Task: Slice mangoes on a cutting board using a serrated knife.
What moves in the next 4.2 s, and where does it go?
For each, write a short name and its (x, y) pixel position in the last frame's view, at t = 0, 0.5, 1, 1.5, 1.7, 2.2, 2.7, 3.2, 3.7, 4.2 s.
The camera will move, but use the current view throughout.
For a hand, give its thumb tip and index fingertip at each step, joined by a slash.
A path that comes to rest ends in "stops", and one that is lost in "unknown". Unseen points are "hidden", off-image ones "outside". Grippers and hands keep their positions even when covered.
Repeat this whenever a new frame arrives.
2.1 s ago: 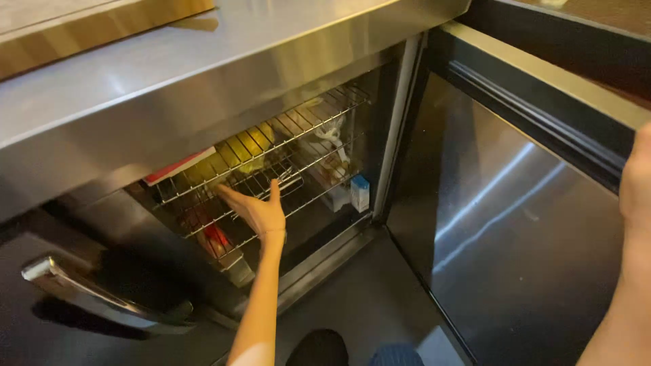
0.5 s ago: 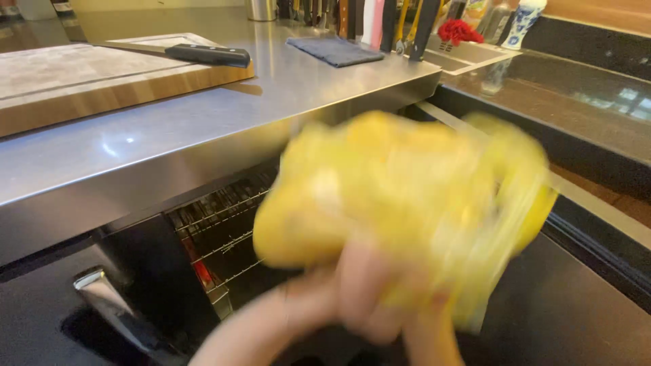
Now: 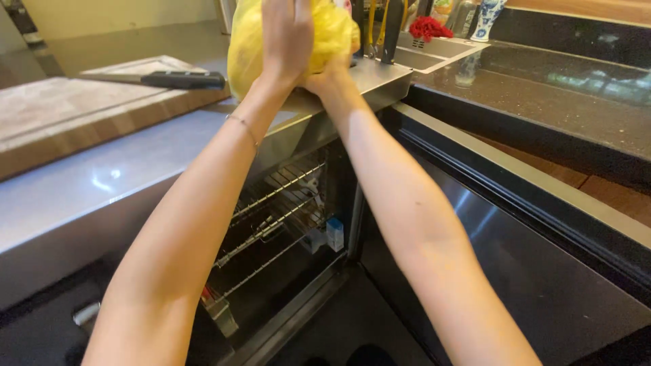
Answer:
yellow plastic bag of mangoes: (290, 43) (268, 69) stops
clear plastic bag: hidden hidden (301, 200) (276, 208) (283, 205) (294, 193) (296, 199) (309, 189) (265, 189) (278, 191)
whole yellow mango: hidden hidden hidden (268, 177) (268, 177) (269, 183) (271, 190) (376, 269) (437, 291) (434, 327)
clear plastic wrap: hidden hidden hidden hidden hidden hidden hidden hidden (253, 163) (277, 161)
left hand: (311, 3)/(308, 2) (332, 153)/(325, 135) (299, 184)/(298, 183) (302, 229)/(290, 217) (287, 225)/(282, 216) (274, 224)/(276, 218) (263, 230)/(265, 227) (328, 199)/(302, 180) (270, 209)/(271, 200) (292, 169)/(282, 157)

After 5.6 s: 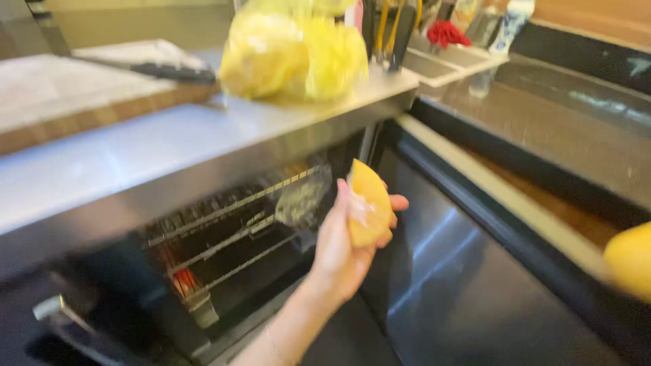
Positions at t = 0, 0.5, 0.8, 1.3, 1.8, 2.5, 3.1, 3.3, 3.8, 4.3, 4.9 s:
stainless steel fridge door: (478, 264) (443, 239) (400, 206) outside stops
whole yellow mango: hidden hidden hidden outside (122, 19) outside stops
cut mango wedge: (367, 203) (281, 268) (223, 311) outside outside outside outside outside outside outside outside
clear plastic wrap: (361, 207) (273, 249) (190, 288) outside outside outside outside outside outside outside outside

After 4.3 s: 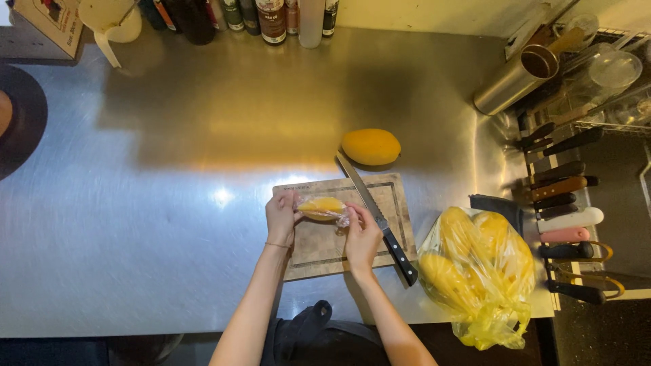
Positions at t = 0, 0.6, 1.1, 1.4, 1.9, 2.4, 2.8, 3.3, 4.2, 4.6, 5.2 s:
cut mango wedge: (322, 208) (317, 210) (317, 203) (318, 201) (326, 214) (326, 208) (329, 216) (336, 213) (363, 223) stops
clear plastic wrap: (329, 211) (324, 225) (322, 222) (320, 222) (322, 232) (309, 198) (313, 204) (261, 228) outside outside hidden
left hand: (292, 192)/(299, 193) (296, 198)/(298, 189) (290, 197)/(298, 196) (292, 196)/(305, 195) (313, 197)/(322, 199) (298, 188)/(309, 188) (299, 196)/(309, 192) (248, 215)/(252, 207) outside outside outside
right hand: (350, 210)/(347, 204) (336, 223)/(335, 216) (330, 230)/(333, 205) (333, 224)/(338, 199) (331, 207)/(333, 193) (319, 211)/(331, 188) (331, 219)/(338, 207) (346, 208)/(350, 205) outside outside outside

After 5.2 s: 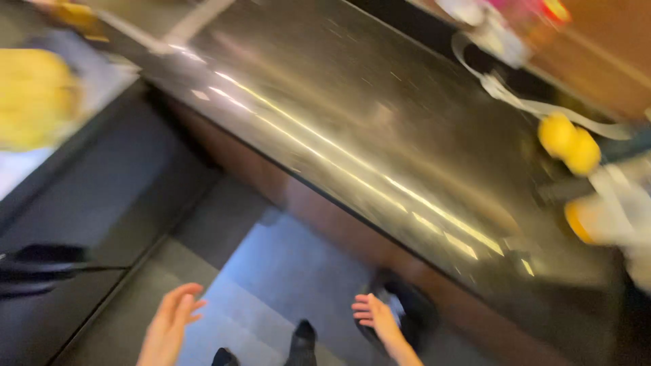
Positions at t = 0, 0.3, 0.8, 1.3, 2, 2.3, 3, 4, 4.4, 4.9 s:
left hand: (185, 299)/(192, 288) outside outside outside outside outside outside outside outside outside
right hand: (372, 297)/(358, 299) (167, 236)/(157, 238) outside outside outside outside outside outside outside outside

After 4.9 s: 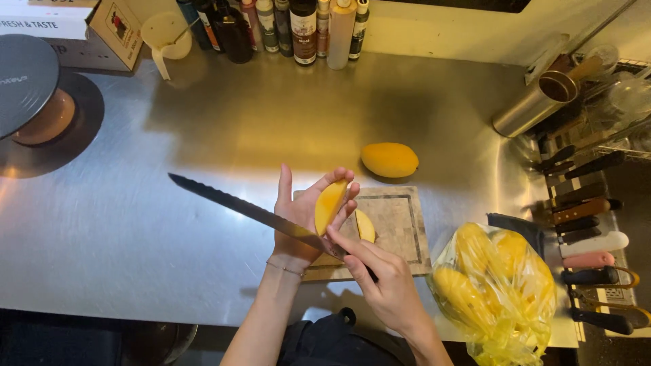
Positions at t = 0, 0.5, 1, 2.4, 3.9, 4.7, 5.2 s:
cut mango wedge: (329, 205) (329, 205) (328, 206) (344, 208) (338, 228) stops
black-handled serrated knife: (285, 227) (288, 222) (292, 217) (315, 199) (371, 202) (435, 214) (333, 212)
thin mango slice: (365, 227) (365, 227) (365, 227) (365, 227) (365, 227) (408, 211) (375, 180)
short piece of mango peel: hidden hidden hidden (339, 234) hidden (312, 230) (312, 230)
left hand: (280, 164)/(340, 173) (261, 172)/(342, 175) (256, 180)/(335, 180) (268, 195)/(345, 180) (325, 221)/(325, 210) (373, 209)/(381, 205) (319, 157)/(342, 157)
right hand: (344, 258)/(333, 230) (348, 256)/(336, 231) (349, 252)/(340, 224) (359, 238)/(357, 208) (383, 236)/(393, 215) (435, 250)/(430, 236) (375, 244)/(378, 214)

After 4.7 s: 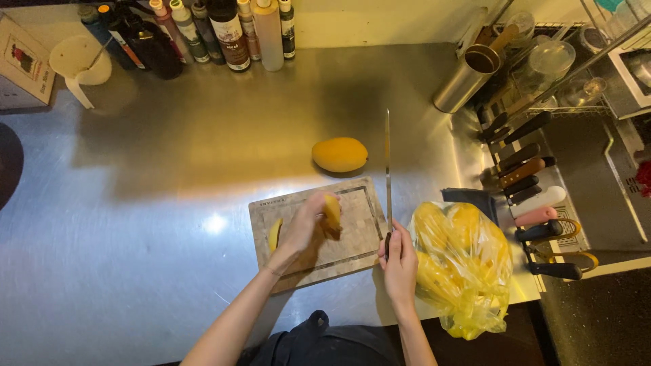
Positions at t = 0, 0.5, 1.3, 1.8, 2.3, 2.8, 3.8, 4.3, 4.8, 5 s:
black-handled serrated knife: (389, 198) (277, 219) (274, 213) (269, 215) (265, 212) (266, 206) (276, 199) (299, 195) (386, 226) (403, 254)
thin mango slice: (332, 211) (293, 184) (297, 196) (300, 199) (301, 200) (301, 204) (314, 222) (330, 235) (323, 222) (323, 222)
long strip of mango peel: hidden hidden hidden hidden (312, 224) (309, 235) (316, 236) (333, 252) (380, 270) (388, 306)
left hand: (327, 205)/(336, 199) (260, 164)/(282, 159) (270, 167)/(288, 171) (271, 165)/(293, 170) (281, 166)/(304, 178) (264, 169)/(311, 194) (305, 204)/(325, 183) (323, 220)/(342, 204) (291, 227)/(283, 217) (273, 244)/(274, 233)
right hand: (393, 234)/(388, 221) (325, 243)/(322, 213) (328, 239)/(324, 207) (328, 240)/(324, 207) (328, 237)/(320, 200) (329, 234)/(322, 199) (340, 229)/(335, 190) (358, 232)/(351, 210) (407, 274)/(407, 251) (417, 322)/(422, 296)

